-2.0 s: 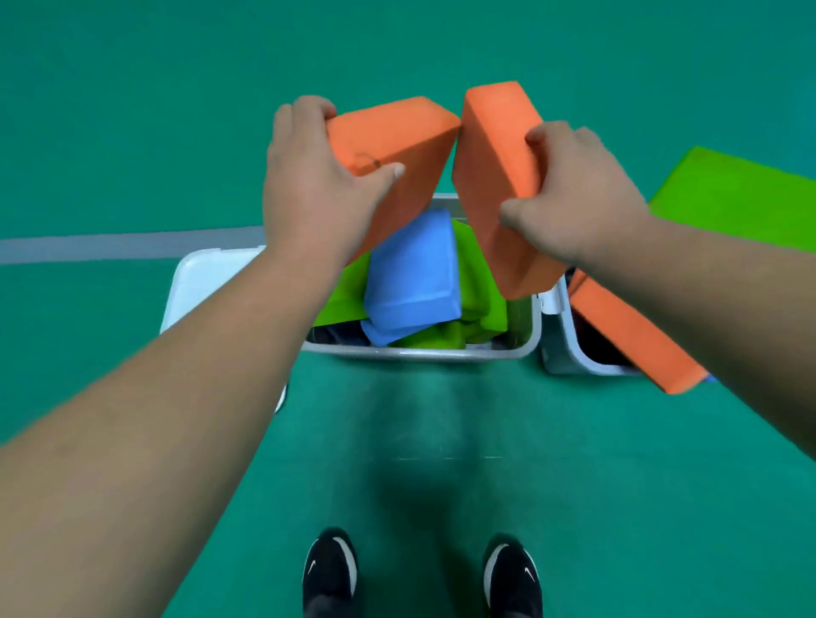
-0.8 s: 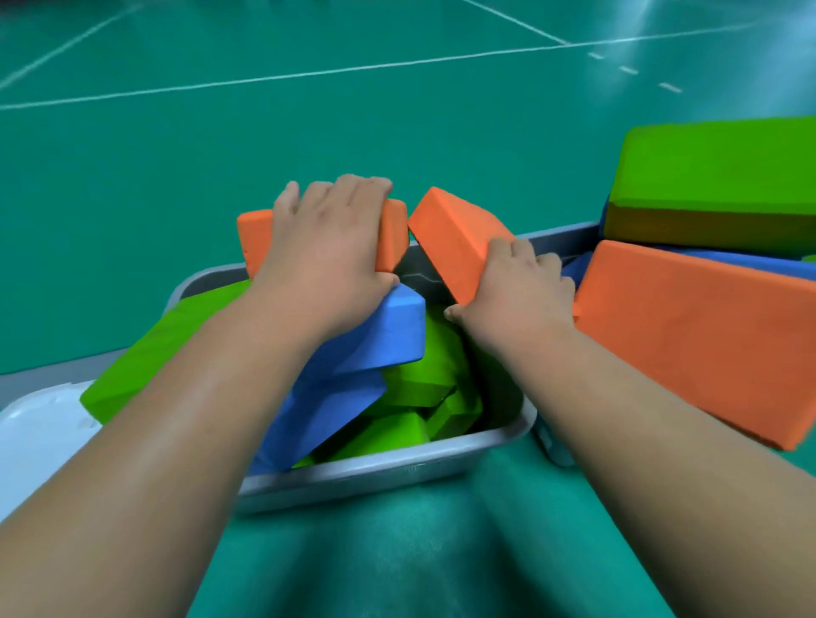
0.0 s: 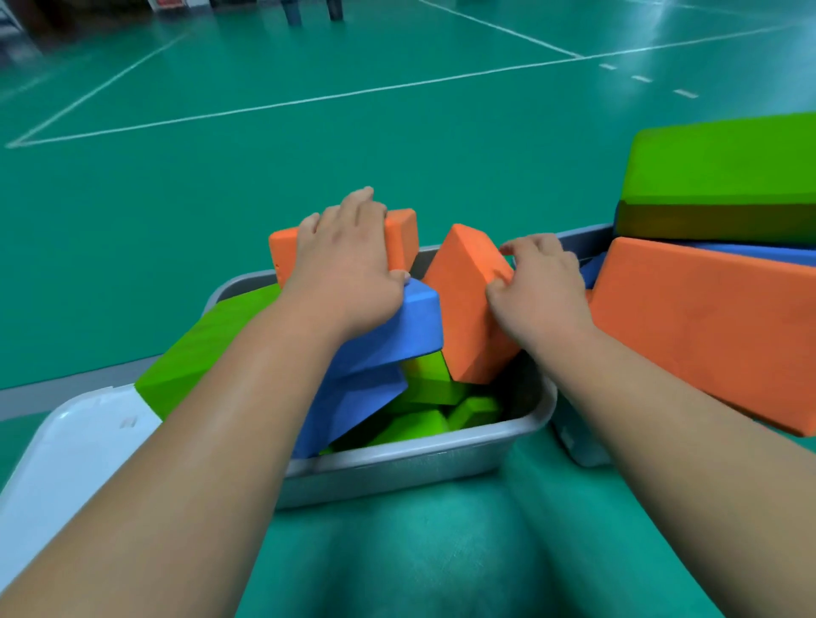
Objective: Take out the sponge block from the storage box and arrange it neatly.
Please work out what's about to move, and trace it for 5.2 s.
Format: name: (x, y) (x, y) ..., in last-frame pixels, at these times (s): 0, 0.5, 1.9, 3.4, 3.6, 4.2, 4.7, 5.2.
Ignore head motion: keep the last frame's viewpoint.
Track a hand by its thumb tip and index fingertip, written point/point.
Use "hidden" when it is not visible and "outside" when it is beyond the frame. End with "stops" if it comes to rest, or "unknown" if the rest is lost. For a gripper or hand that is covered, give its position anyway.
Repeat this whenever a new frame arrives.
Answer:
orange sponge block: (344, 248) (377, 248) (389, 288) hidden (419, 296) stops
orange sponge block: (469, 303) (470, 301) (494, 281) stops
blue sponge block: (393, 327) (393, 327) (257, 249) (273, 226) (282, 260) (223, 233) stops
green sponge block: (204, 350) (204, 350) (204, 350) (158, 285) (183, 298) (186, 304) (167, 320) (159, 322)
left hand: (407, 271)/(379, 206) (414, 275)/(363, 212) (190, 244)/(190, 261) (126, 291)/(123, 294) (173, 305)/(164, 318) (168, 299)/(188, 308) (169, 303)/(193, 303) (174, 306)/(195, 304)
right hand: (498, 285)/(504, 262) (476, 287)/(475, 274) (394, 286)/(409, 270) (280, 298)/(282, 213) (297, 325)/(289, 248) (217, 285)/(209, 210) (177, 304)/(192, 251) (182, 305)/(180, 243)

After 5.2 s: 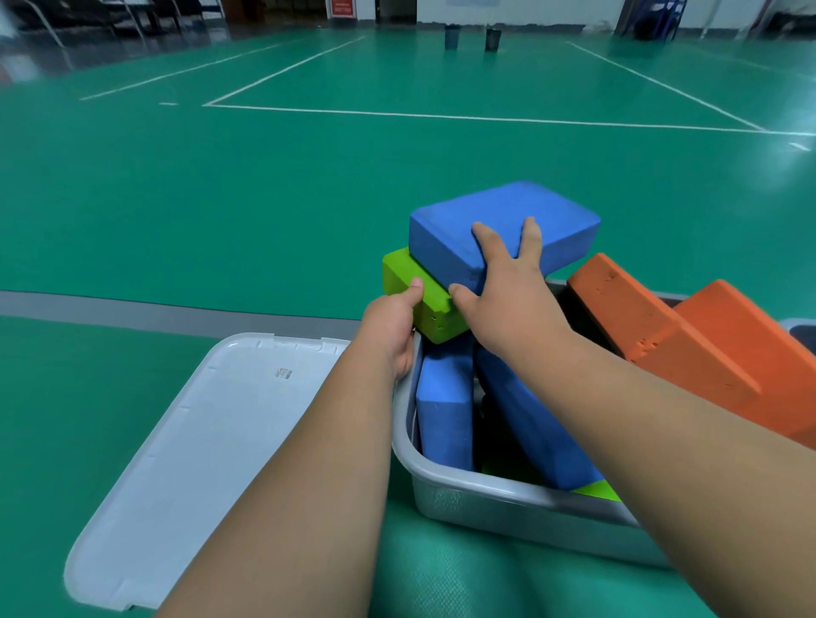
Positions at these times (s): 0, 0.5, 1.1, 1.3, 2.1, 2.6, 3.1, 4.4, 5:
orange sponge block: (657, 334) (657, 334) (612, 293) (621, 311) (634, 322) (627, 316) (625, 364) stops
blue sponge block: (504, 232) (482, 232) (532, 237) (532, 237) (532, 237) (532, 237) (532, 237) (532, 237) (496, 258)
blue sponge block: (535, 427) (535, 427) (535, 427) (535, 427) (576, 399) (581, 346) (605, 216) (496, 186) (494, 187)
green sponge block: (427, 297) (425, 298) (505, 300) stops
left hand: (423, 284)/(433, 287) (412, 283)/(424, 289) (413, 346)/(401, 348) (481, 361)/(452, 374) (636, 383)/(562, 397) (654, 278)/(575, 265) (593, 70)/(459, 113) (472, 261)/(393, 201) (460, 307)/(404, 260)
right hand: (457, 287)/(477, 226) (423, 289)/(450, 222) (641, 329)/(654, 291) (665, 361)/(696, 331) (737, 399)/(735, 363) (695, 326)/(693, 308) (697, 252)/(718, 228) (560, 220)/(583, 188) (551, 217)/(561, 210)

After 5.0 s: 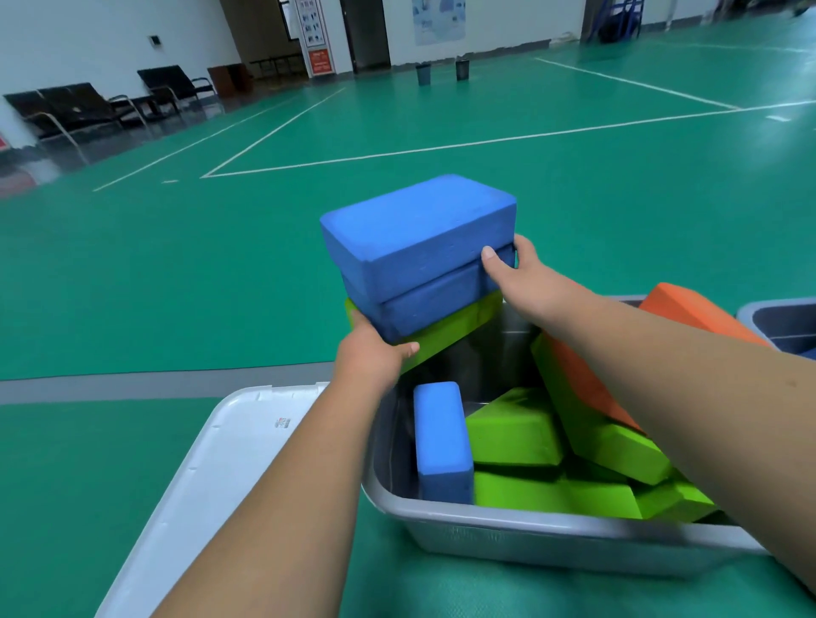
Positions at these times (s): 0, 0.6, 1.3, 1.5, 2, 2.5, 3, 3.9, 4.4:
orange sponge block: (587, 380) (587, 380) (600, 360) (606, 354) (610, 348) (619, 208) (421, 117) (404, 179) (393, 195)
orange sponge block: (699, 319) (699, 319) (699, 319) (699, 319) (706, 370) (709, 272) (618, 131) (532, 84) (385, 115)
left hand: (418, 343)/(364, 306) (417, 324)/(367, 320) (436, 375)/(401, 389) (573, 360)/(525, 385) (668, 359)/(597, 367) (664, 212)/(584, 221) (343, 89)/(342, 135) (319, 147)/(286, 167) (319, 165)/(305, 165)
right hand: (485, 248)/(502, 238) (472, 240)/(495, 226) (585, 324)/(579, 311) (674, 354)/(663, 341) (739, 419)/(786, 367) (742, 288)/(799, 266) (638, 171)/(720, 75) (571, 162)/(598, 52) (477, 168)/(426, 72)

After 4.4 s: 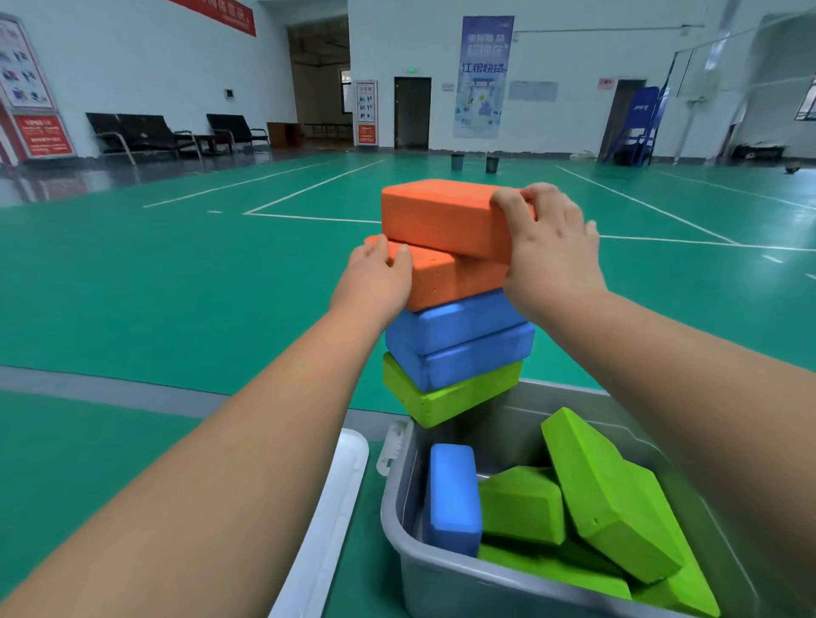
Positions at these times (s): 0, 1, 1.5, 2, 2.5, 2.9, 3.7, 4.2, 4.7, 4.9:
orange sponge block: (456, 219) (458, 214) (443, 214) (450, 214) (445, 232) stops
green sponge block: (609, 494) (609, 494) (609, 494) (609, 494) (609, 494) (609, 494) (609, 494) (626, 489) (550, 477) (544, 460)
left hand: (400, 246)/(383, 241) (435, 297)/(393, 247) (430, 278)/(382, 261) (431, 371)/(417, 379) (495, 401)/(472, 415) (592, 440)/(577, 451) (626, 493)/(568, 505) (628, 465)/(593, 473) (521, 456)/(499, 447) (601, 491)/(597, 484)
right hand: (525, 273)/(499, 202) (501, 255)/(511, 199) (499, 253)/(505, 196) (511, 264)/(506, 195) (541, 285)/(560, 218) (615, 412)/(623, 373) (664, 450)/(656, 462) (707, 486)/(704, 495) (666, 494)/(664, 506) (683, 499)/(702, 527)

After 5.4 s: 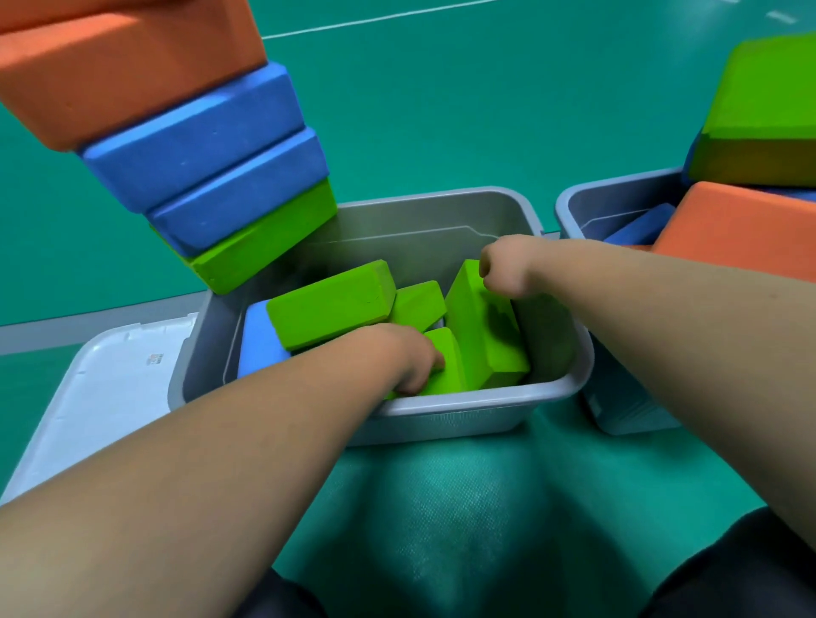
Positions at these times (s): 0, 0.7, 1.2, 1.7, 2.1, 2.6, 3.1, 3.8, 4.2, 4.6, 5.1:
green sponge block: (331, 305) (331, 305) (331, 305) (331, 305) (331, 305) (338, 306) (343, 308) (351, 261) (365, 190) (508, 273) (537, 288)
green sponge block: (486, 325) (486, 331) (486, 330) (484, 321) (482, 293) (473, 294) (473, 238) stops
left hand: (409, 373)/(435, 364) (420, 333)/(423, 336) (398, 316)/(399, 307) (398, 326)/(390, 317) (403, 340)/(402, 329) (392, 323)/(404, 316) (352, 344)/(335, 282) (366, 278)/(342, 215) (366, 251)/(331, 200) (466, 305)/(450, 257) (481, 332)/(479, 269)
right hand: (501, 276)/(501, 282) (467, 296)/(470, 263) (458, 276)/(485, 255) (469, 285)/(498, 252) (466, 271)/(495, 230) (474, 254)/(498, 251) (436, 261)/(449, 263) (387, 281)/(390, 215) (387, 185)/(452, 146) (476, 205)/(519, 160) (502, 238)/(554, 201)

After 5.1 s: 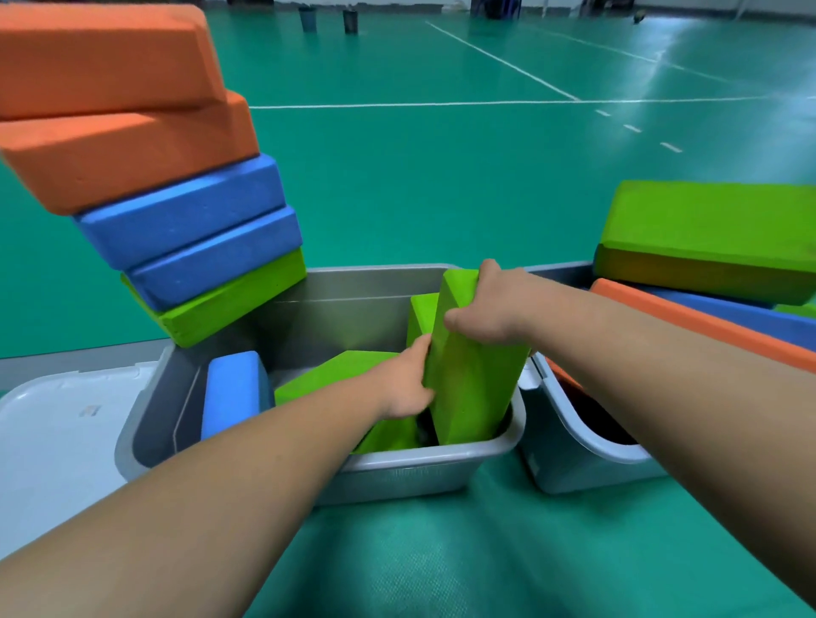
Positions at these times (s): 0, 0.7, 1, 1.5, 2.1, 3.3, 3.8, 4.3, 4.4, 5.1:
green sponge block: (474, 357) (464, 384) (460, 386) (457, 393) (452, 400) (442, 406) stops
green sponge block: (334, 376) (334, 376) (334, 376) (334, 376) (334, 376) (344, 382) (345, 343) (353, 353) (357, 351) (380, 312)
left hand: (431, 392)/(431, 334) (430, 407)/(431, 331) (437, 414)/(434, 332) (449, 349)/(425, 327) (451, 368)/(425, 330) (347, 408)/(322, 371) (327, 357)/(294, 329) (321, 435)/(305, 423) (329, 452)/(309, 424) (350, 425)/(300, 388)
right hand: (449, 313)/(491, 285) (459, 381)/(476, 328) (452, 378)/(463, 326) (448, 338)/(450, 319) (446, 357)/(444, 312) (383, 394)/(377, 355) (357, 348)/(386, 306) (355, 351)/(387, 308) (360, 350)/(391, 309) (390, 299)/(429, 286)

